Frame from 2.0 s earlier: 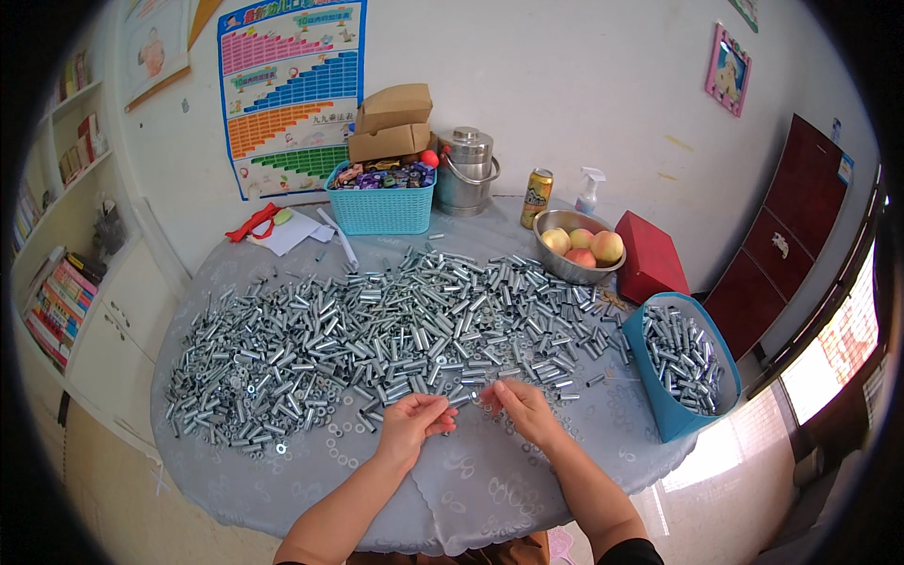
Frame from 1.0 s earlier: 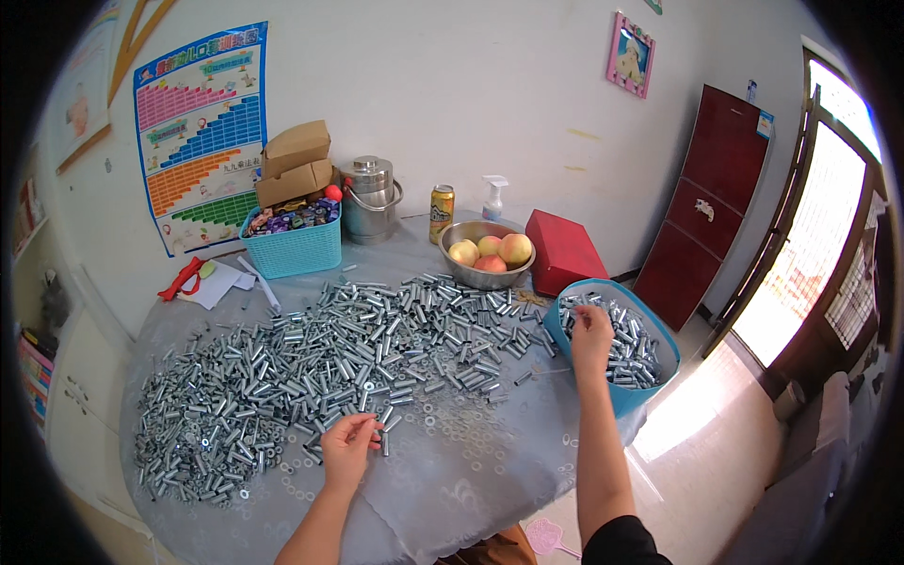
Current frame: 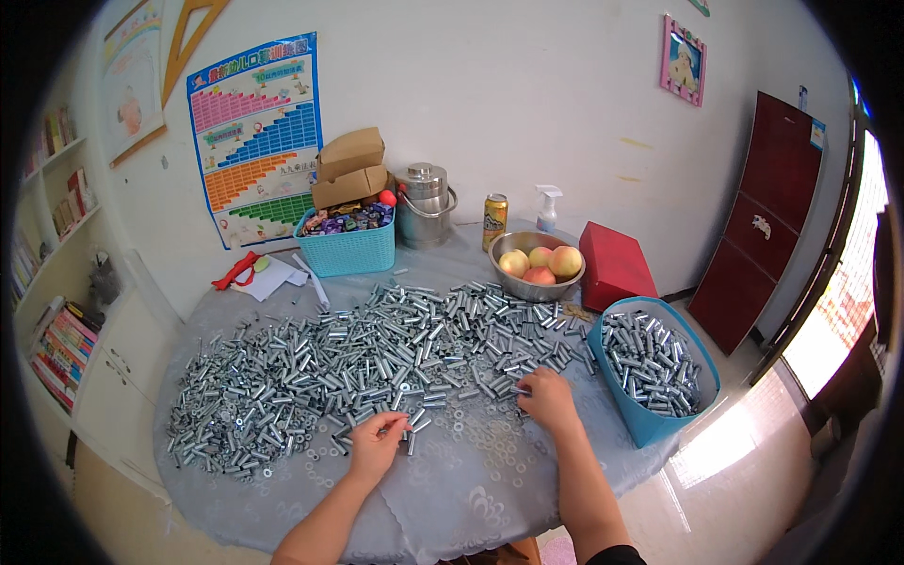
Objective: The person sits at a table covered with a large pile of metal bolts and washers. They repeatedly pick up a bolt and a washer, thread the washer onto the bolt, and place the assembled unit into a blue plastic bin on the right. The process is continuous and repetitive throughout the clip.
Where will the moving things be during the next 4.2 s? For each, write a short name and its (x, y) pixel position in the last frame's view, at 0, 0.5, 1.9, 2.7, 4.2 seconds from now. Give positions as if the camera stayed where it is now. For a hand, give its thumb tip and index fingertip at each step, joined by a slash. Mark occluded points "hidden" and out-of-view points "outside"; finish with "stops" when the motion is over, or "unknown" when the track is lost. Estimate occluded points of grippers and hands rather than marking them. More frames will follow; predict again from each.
silver expansion bolt: (403, 422) (467, 401) (423, 417) (443, 430) (447, 425)
silver metal sleeve: (520, 391) (484, 405) (414, 418) (436, 432) (442, 428)
left hand: (402, 421)/(406, 418) (472, 407)/(476, 401) (421, 413)/(428, 406) (433, 424)/(444, 424) (439, 425)/(447, 425)
right hand: (524, 398)/(522, 386) (482, 415)/(482, 411) (468, 426)/(463, 414) (460, 426)/(457, 422) (472, 414)/(471, 412)

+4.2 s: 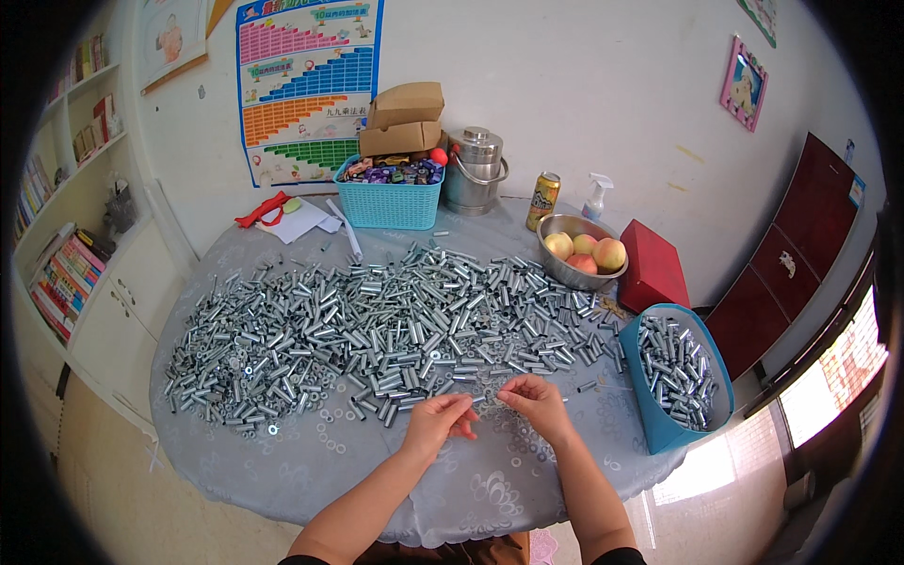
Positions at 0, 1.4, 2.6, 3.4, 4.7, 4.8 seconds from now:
silver expansion bolt: (475, 401) (449, 380) (436, 383) (470, 392) (496, 371) (563, 349)
silver metal sleeve: (469, 404) (443, 384) (432, 383) (464, 392) (491, 371) (560, 349)
small hex nut: hidden hidden (459, 377) (483, 390) (505, 370) hidden
left hand: (467, 400)/(474, 401) (439, 383)/(446, 379) (419, 368)/(426, 366) (451, 389)/(458, 396) (446, 386)/(454, 382) (437, 379)/(446, 377)
right hand: (502, 393)/(502, 392) (543, 377)/(543, 367) (467, 381)/(462, 370) (489, 386)/(485, 389) (505, 375)/(505, 363) (569, 353)/(569, 343)

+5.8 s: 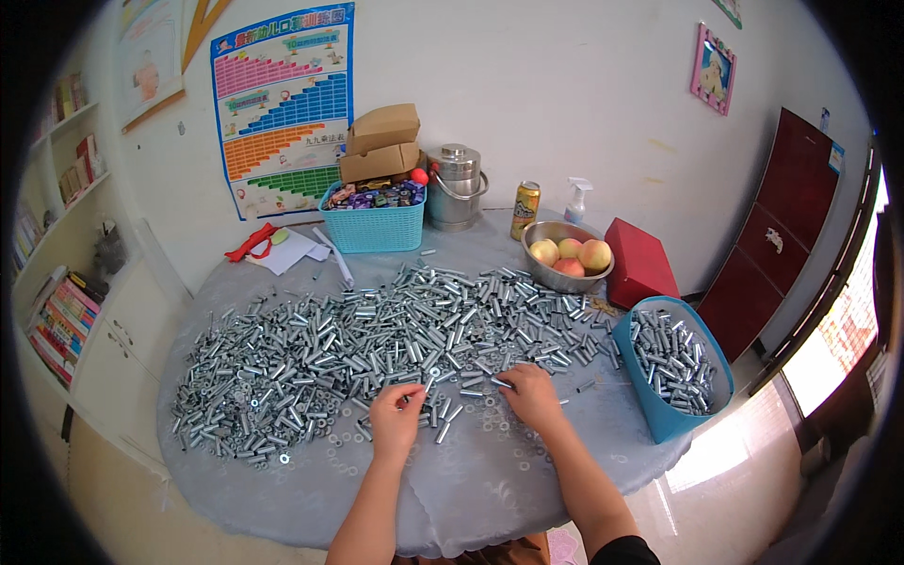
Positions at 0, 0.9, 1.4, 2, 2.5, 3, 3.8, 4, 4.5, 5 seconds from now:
silver expansion bolt: hidden hidden (439, 367) (467, 399) (465, 404) (468, 401) (463, 398) (470, 399) (469, 403) (457, 394)
silver metal sleeve: (501, 383) (508, 367) (500, 374) (489, 386) (484, 392) (464, 402) (460, 400) (464, 401) (465, 404) (453, 396)
left hand: (420, 394)/(418, 388) (428, 364)/(427, 363) (445, 374)/(440, 374) (458, 402)/(462, 405) (454, 403)/(462, 409) (461, 401)/(466, 398) (451, 403)/(458, 399) (453, 403)/(460, 402) (455, 406)/(464, 408) (445, 400)/(452, 396)
right hand: (504, 388)/(502, 379) (508, 383)/(510, 359) (504, 377)/(500, 361) (494, 391)/(494, 377) (491, 398)/(491, 384) (481, 406)/(475, 397) (502, 399)/(501, 392) (498, 393)/(497, 392) (491, 400)/(486, 393) (484, 409)/(485, 399)

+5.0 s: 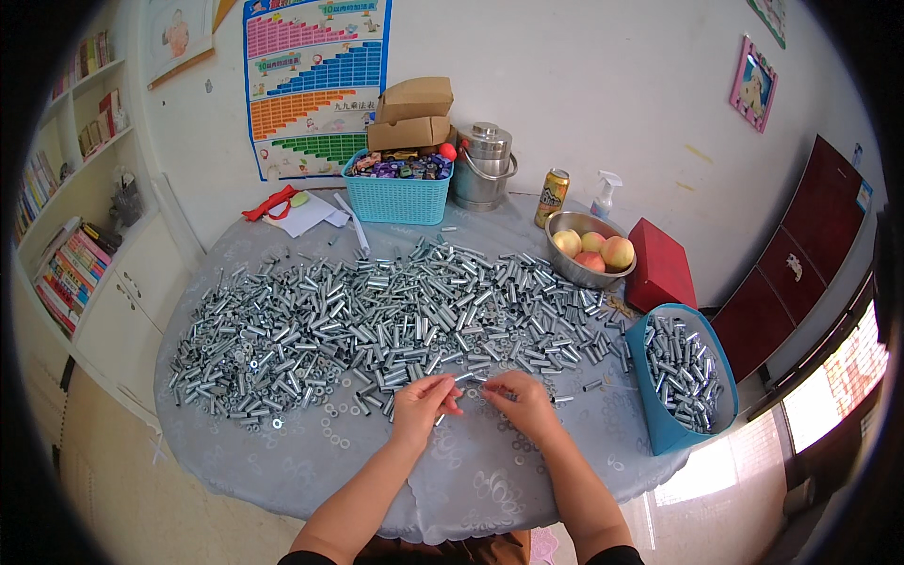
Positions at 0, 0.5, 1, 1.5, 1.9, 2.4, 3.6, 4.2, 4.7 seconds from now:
silver expansion bolt: (462, 377) (464, 382) (476, 390) (458, 378) (457, 378) (469, 385) (431, 360) (447, 365) (462, 380)
silver metal sleeve: (458, 379) (460, 384) (472, 392) (456, 380) (454, 379) (465, 387) (428, 363) (444, 368) (459, 381)
left hand: (448, 382)/(456, 378) (452, 383)/(459, 382) (459, 389)/(467, 392) (445, 380)/(453, 383) (444, 379)/(451, 382) (451, 385)/(458, 390) (415, 360)/(423, 361) (432, 369)/(440, 371) (446, 379)/(455, 384)
right hand: (487, 396)/(489, 386) (486, 400)/(488, 390) (492, 389)/(493, 381) (494, 386)/(495, 381) (477, 402)/(479, 394) (494, 380)/(492, 375) (530, 368)/(528, 359) (511, 366)/(513, 359) (519, 375)/(519, 366)

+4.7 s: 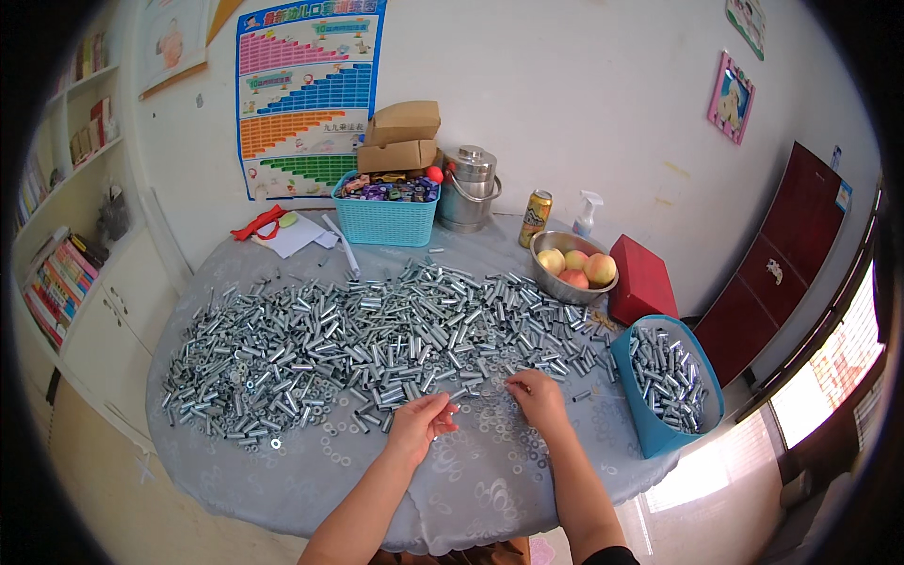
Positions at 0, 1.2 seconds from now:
silver expansion bolt: (456, 395) (476, 409)
silver metal sleeve: (453, 397) (471, 409)
small hex nut: (506, 384) (488, 407)
left hand: (441, 396)/(450, 400) (459, 406)/(464, 416)
right hand: (511, 389)/(510, 381) (492, 397)/(486, 399)

